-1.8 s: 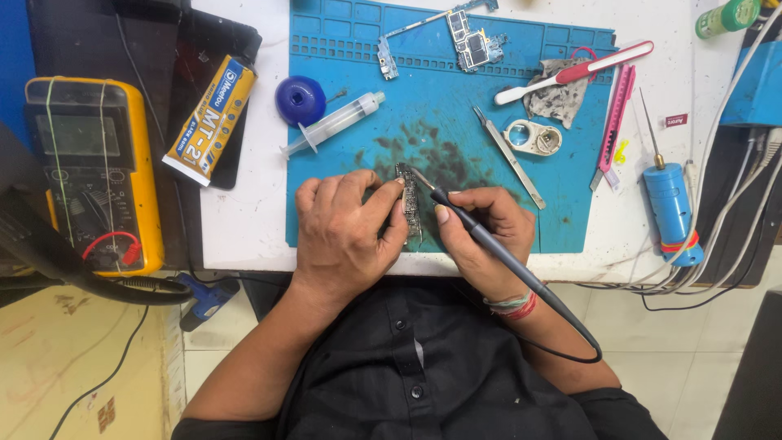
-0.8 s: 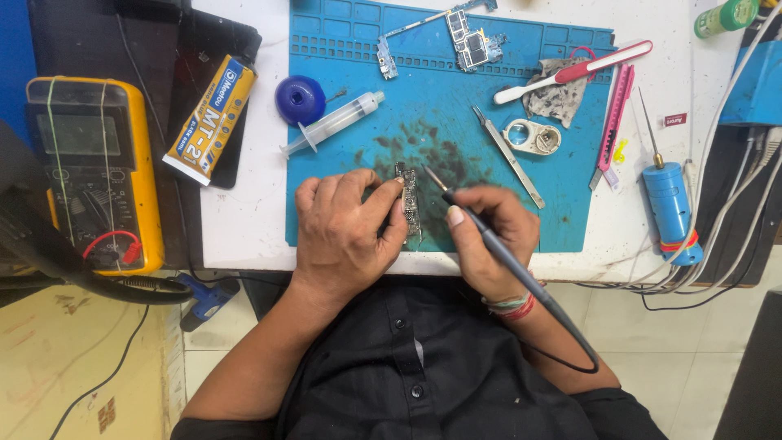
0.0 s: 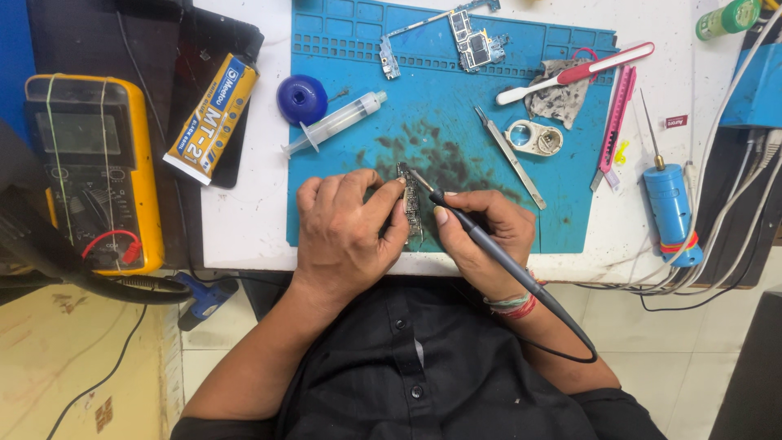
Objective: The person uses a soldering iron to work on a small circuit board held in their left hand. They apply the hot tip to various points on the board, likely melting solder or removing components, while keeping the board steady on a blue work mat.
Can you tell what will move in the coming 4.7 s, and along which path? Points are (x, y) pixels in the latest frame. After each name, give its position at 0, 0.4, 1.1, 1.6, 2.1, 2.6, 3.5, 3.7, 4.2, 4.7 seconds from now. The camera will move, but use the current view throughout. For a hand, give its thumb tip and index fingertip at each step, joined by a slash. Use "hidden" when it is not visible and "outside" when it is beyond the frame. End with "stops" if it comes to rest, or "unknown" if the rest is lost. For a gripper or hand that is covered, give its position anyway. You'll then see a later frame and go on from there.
grey soldering iron: (485, 241) (484, 241) (483, 241) (485, 241) (484, 241) (487, 240) (480, 257) (491, 241) (487, 244) (486, 245)
right hand: (443, 210)/(450, 200) (443, 210)/(451, 199) (441, 210)/(448, 199) (442, 211)/(450, 199) (441, 212)/(447, 199) (446, 209)/(456, 196) (451, 228)/(447, 218) (453, 208)/(460, 197) (442, 212)/(450, 202) (441, 212)/(451, 202)

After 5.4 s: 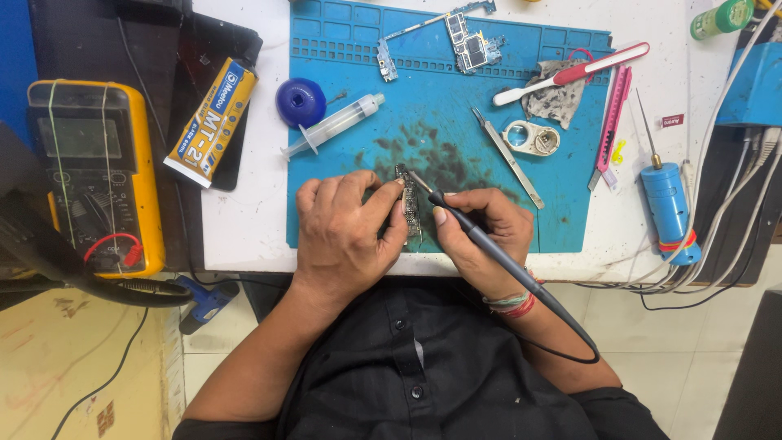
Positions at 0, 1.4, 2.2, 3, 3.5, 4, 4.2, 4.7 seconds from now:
grey soldering iron: (485, 242) (484, 241) (483, 242) (485, 241) (469, 247) (484, 242) stops

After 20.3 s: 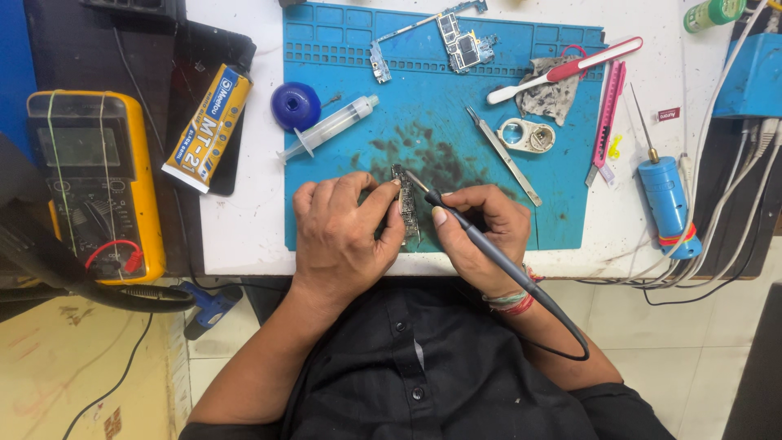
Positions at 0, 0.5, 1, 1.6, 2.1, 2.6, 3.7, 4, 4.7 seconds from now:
grey soldering iron: (480, 242) (480, 242) (479, 241) (490, 238) (520, 254) (538, 260) (521, 232) stops
small narrow circuit board: (406, 203) (406, 203) (406, 202) (405, 197) (406, 178) (401, 184) (398, 188) stops
left hand: (398, 205)/(393, 184) (398, 205)/(393, 184) (398, 205)/(393, 184) (411, 216)/(391, 183) (387, 214)/(395, 172) (387, 199)/(393, 177) (385, 198)/(390, 163) stops
right hand: (440, 211)/(448, 201) (440, 210)/(446, 201) (439, 210)/(446, 198) (450, 202)/(459, 189) (479, 214)/(486, 204) (488, 221)/(492, 205) (465, 204)/(476, 201) stops

